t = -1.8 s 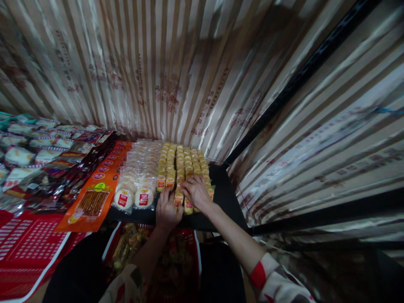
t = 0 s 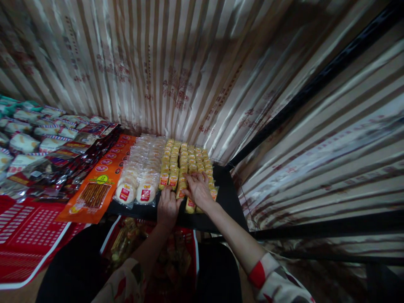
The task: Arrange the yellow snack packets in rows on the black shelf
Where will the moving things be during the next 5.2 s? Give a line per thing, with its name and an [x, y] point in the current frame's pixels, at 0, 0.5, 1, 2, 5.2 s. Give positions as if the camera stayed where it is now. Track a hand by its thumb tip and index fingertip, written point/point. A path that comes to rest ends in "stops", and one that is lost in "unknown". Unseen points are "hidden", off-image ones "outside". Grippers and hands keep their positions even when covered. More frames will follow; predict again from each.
yellow snack packet with red label: [181, 194] [181, 192] [182, 184] stops
left hand: [181, 197]/[177, 197] [180, 197]/[177, 197] [179, 196]/[181, 195] [179, 197]/[183, 193] [177, 198]/[183, 191]
right hand: [184, 188]/[184, 176] [184, 190]/[183, 177] [183, 186]/[183, 175] [184, 161]/[182, 164] unknown

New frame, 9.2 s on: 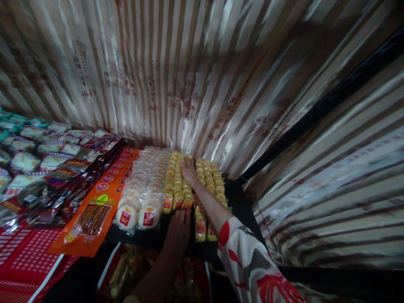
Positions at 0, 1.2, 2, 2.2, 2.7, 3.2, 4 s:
yellow snack packet with red label: [212, 231] [212, 231] [216, 231] [221, 239] stops
yellow snack packet with red label: [201, 230] [200, 227] [194, 219] [194, 218] [194, 215] [193, 214] [194, 220]
left hand: [184, 223]/[189, 210] [184, 221]/[189, 211] [192, 223]/[191, 212] stops
right hand: [182, 160]/[187, 157] [204, 247]/[199, 232] [206, 247]/[206, 229] [205, 244]/[205, 227] [201, 212]/[204, 197] [201, 201]/[204, 192] [199, 191]/[204, 186]

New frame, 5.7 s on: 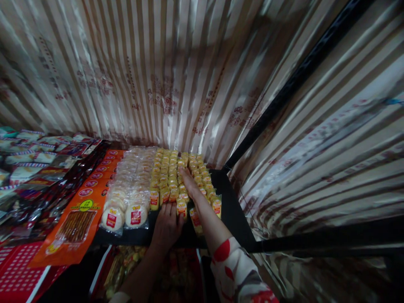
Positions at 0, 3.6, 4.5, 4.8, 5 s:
right hand: [182, 167]/[182, 163] [187, 188]/[183, 176] [189, 197]/[186, 184] stops

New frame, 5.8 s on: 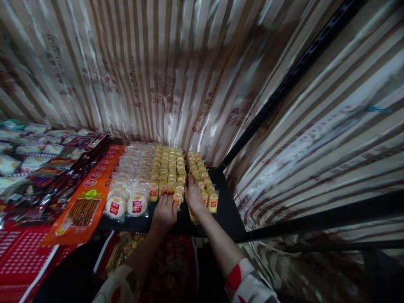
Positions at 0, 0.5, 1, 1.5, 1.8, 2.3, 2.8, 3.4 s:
right hand: [187, 186]/[187, 175] [186, 185]/[186, 173] [186, 185]/[183, 182] [190, 188]/[186, 184] [182, 193]/[183, 190] [184, 194]/[184, 189] [185, 189]/[185, 184] [184, 189]/[183, 182]

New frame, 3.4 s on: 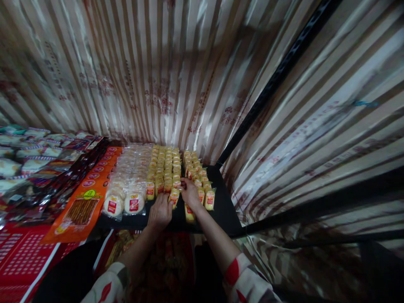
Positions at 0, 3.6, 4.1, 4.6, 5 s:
yellow snack packet with red label: [174, 198] [177, 190] stops
left hand: [171, 200]/[170, 196] [174, 195]/[176, 199] [174, 195]/[175, 199] [175, 196]/[176, 200] [178, 200]/[177, 205]
right hand: [180, 187]/[179, 180] [184, 152]/[174, 154] [184, 150]/[173, 153] [197, 154]/[193, 152] [214, 201]/[210, 196]

